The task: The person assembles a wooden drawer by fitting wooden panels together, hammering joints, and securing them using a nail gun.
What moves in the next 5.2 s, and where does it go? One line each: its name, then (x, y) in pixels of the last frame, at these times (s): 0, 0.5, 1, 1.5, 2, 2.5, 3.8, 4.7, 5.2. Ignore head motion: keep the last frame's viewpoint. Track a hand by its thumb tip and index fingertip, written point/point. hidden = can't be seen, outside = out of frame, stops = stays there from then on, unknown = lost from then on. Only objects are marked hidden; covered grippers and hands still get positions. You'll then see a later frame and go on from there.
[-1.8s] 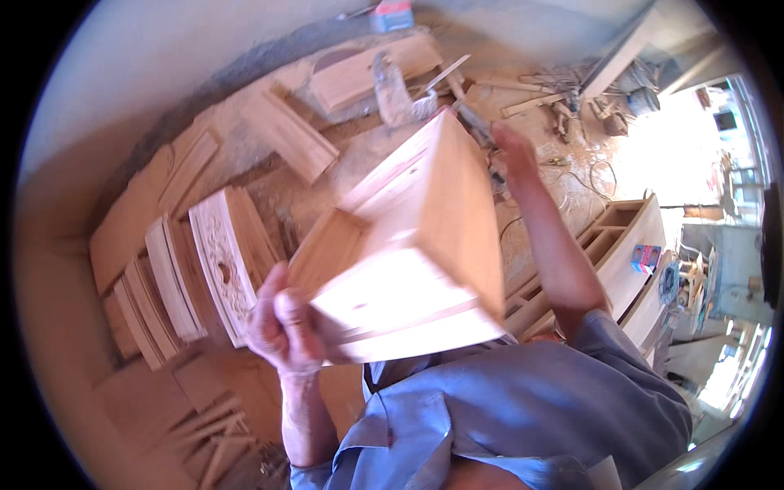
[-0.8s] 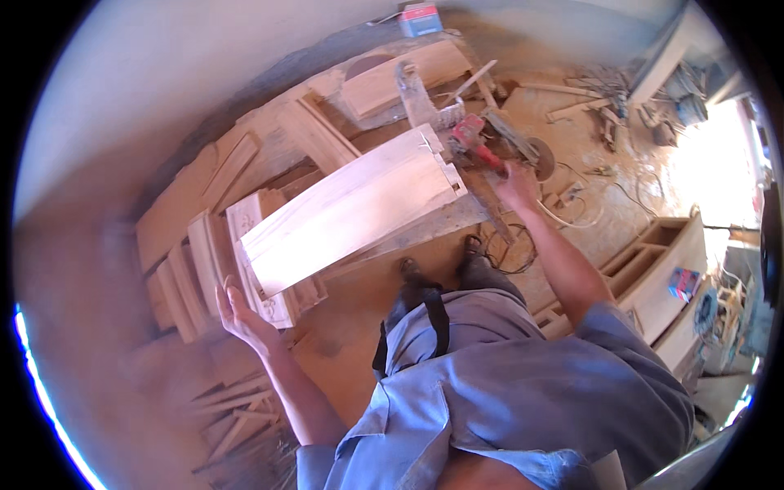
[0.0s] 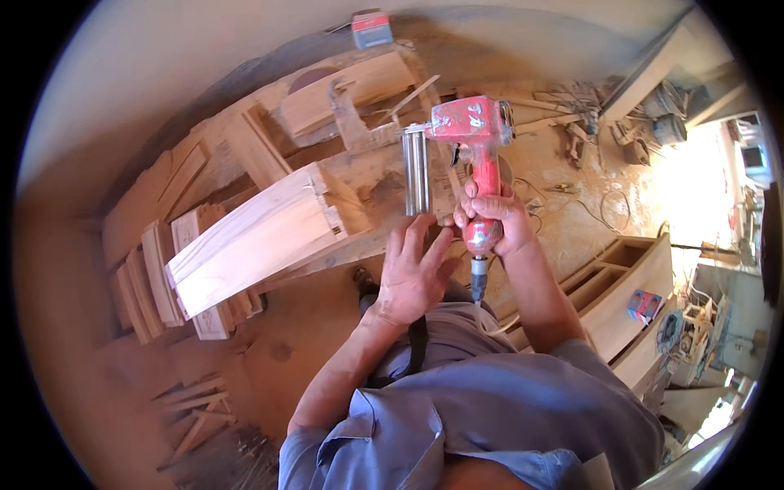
red pneumatic nail gun: (468, 153) (500, 178) (498, 180) (518, 172) (488, 184) (443, 156) (410, 137) (405, 137) (416, 135)
left hand: (451, 265)/(448, 234) (437, 269)/(448, 265) (421, 282)/(427, 272) (435, 171)/(437, 170) (415, 164)/(442, 191) (385, 183)/(414, 187) (378, 197)/(417, 193) (376, 200)/(419, 185) (383, 200)/(424, 198)
right hand: (476, 203)/(472, 192) (502, 239)/(497, 220) (493, 248)/(490, 225) (522, 260)/(518, 230) (483, 274)/(485, 242) (453, 212)/(444, 176) (427, 203)/(408, 162) (423, 203)/(430, 198) (432, 211)/(411, 167)

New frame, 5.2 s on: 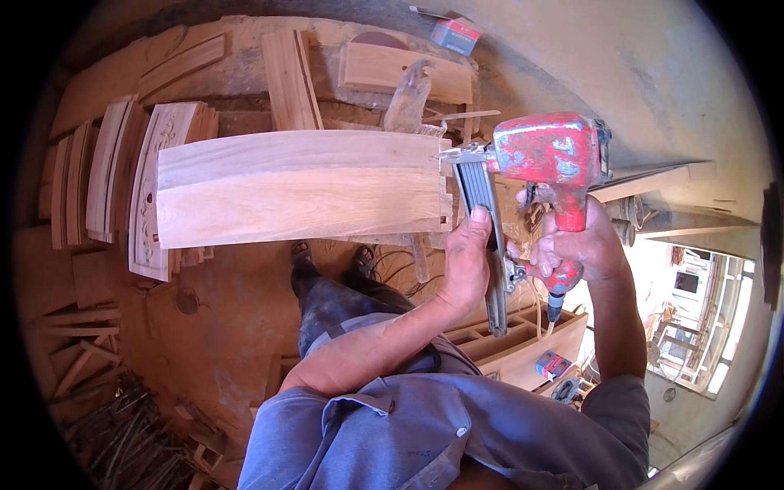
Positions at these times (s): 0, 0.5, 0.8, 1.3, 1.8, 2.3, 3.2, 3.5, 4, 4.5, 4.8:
right hand: (551, 246)/(528, 198) (542, 239)/(542, 237) (545, 240)/(527, 197) (543, 238)/(548, 237) (541, 240)/(546, 242) (541, 239)/(540, 231) (545, 244)/(526, 200) (545, 243)/(526, 201) (543, 241)/(527, 201) (543, 241)/(543, 229) (542, 240)/(544, 230)

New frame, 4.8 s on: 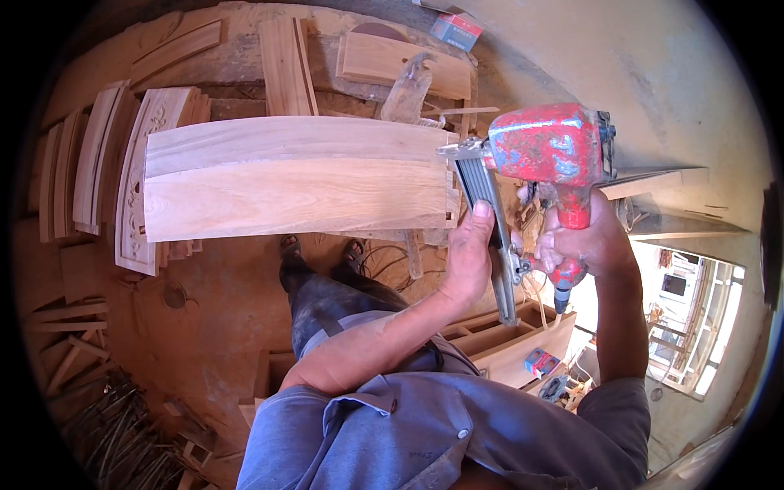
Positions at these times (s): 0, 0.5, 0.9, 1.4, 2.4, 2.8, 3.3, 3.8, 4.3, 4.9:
right hand: (546, 239)/(548, 229) (550, 245)/(535, 197) (546, 245)/(527, 197) (547, 246)/(534, 202) stops

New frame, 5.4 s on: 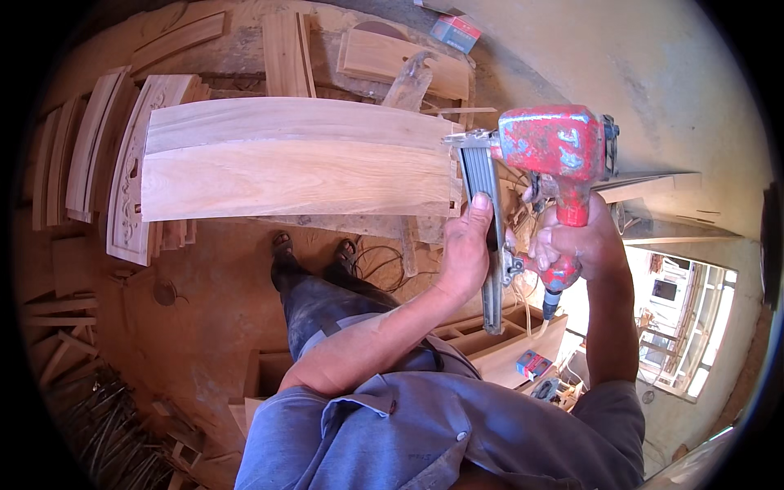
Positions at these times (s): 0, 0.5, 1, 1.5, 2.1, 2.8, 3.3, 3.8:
red pneumatic nail gun: (550, 171) (552, 173) (552, 173) (554, 174) (554, 172) (553, 172) (565, 180) (552, 213)
left hand: (477, 192)/(504, 216) (479, 194)/(506, 215) (482, 196)/(507, 217) (482, 195)/(507, 218) (485, 194)/(510, 214) (485, 194)/(511, 214) (492, 194)/(511, 220) (491, 205)/(478, 227)
right hand: (545, 235)/(533, 194) (546, 237)/(533, 190) (548, 237)/(535, 191) (549, 237)/(539, 195) (551, 235)/(541, 192) (553, 237)/(540, 196) (561, 238)/(546, 190) (538, 237)/(523, 210)

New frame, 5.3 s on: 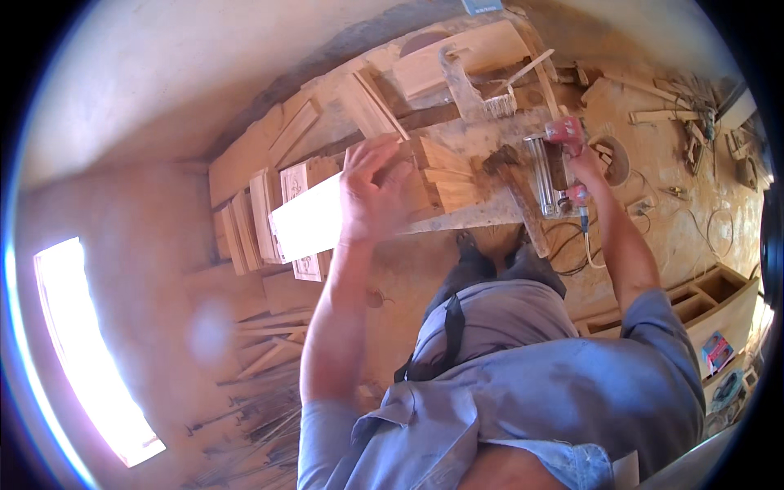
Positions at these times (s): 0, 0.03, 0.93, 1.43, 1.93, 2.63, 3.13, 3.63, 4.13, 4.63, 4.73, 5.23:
wooden drawer: (355, 206) (355, 206) (377, 199) (367, 205) (367, 208) (377, 205) (366, 208) (368, 206) (362, 204) (367, 206) (369, 205) (375, 211)
red pneumatic nail gun: (564, 153) (563, 152) (523, 168) stops
wooden-handled hammer: (521, 194) (521, 194) (507, 196) (272, 271) (301, 247) (343, 235) (399, 227) (272, 262) (251, 278) (276, 269) (352, 257) (404, 270)
left hand: (401, 168)/(394, 146) (400, 167)/(394, 145) (364, 147)/(370, 159) (340, 123)/(374, 139) (347, 127)/(376, 134) (351, 121)/(379, 128) (339, 122)/(374, 129) (339, 124)/(373, 130) (337, 124)/(372, 131) (368, 148)/(380, 140) (377, 157)/(382, 147) (405, 155)/(405, 152)
right hand: (573, 155)/(573, 145) (572, 155)/(572, 144) (528, 211)/(540, 204) (423, 282)/(425, 232) (450, 253)/(462, 206) (472, 231)/(490, 185) (501, 222)/(529, 173) (434, 257)/(434, 207) (406, 277)/(404, 225) (435, 265)/(449, 214) (475, 251)/(510, 207) (482, 269)/(513, 235)

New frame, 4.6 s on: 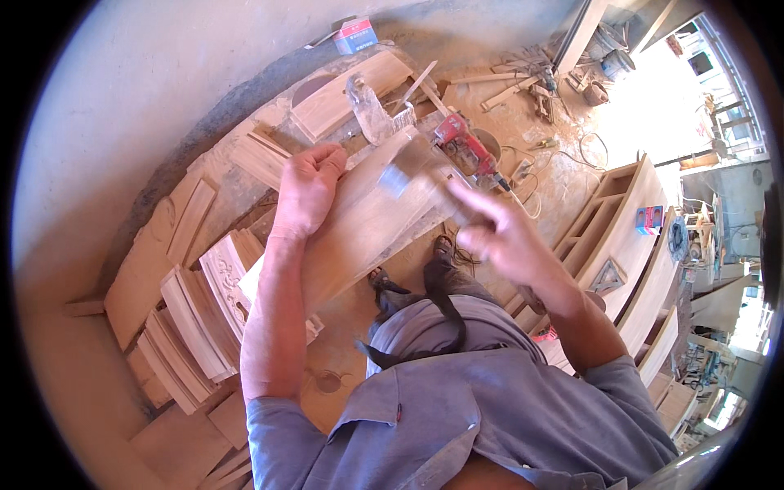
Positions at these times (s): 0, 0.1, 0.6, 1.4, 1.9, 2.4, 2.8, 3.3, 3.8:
wooden drawer: (350, 220) (352, 218) (368, 215) (377, 218) (379, 215) (364, 217) (359, 222) (356, 218) (354, 224)
wooden-handled hammer: (441, 186) (490, 164) (480, 192) (481, 204) (476, 205) (495, 178) (450, 127) (476, 146) (464, 171)
left hand: (343, 151)/(341, 150) (355, 159)/(347, 155) (387, 147)/(384, 145) (391, 142)/(382, 144) (379, 134)/(376, 130) (356, 163)/(338, 174) (358, 154)/(344, 177) (355, 155)/(343, 176) (350, 155)/(340, 174)
right hand: (464, 230)/(460, 174) (487, 203)/(496, 156) (485, 230)/(489, 194) (488, 238)/(490, 204) (487, 239)/(486, 205) (501, 219)/(510, 186) (486, 162)/(457, 120) (508, 184)/(482, 148) (506, 185)/(478, 160)

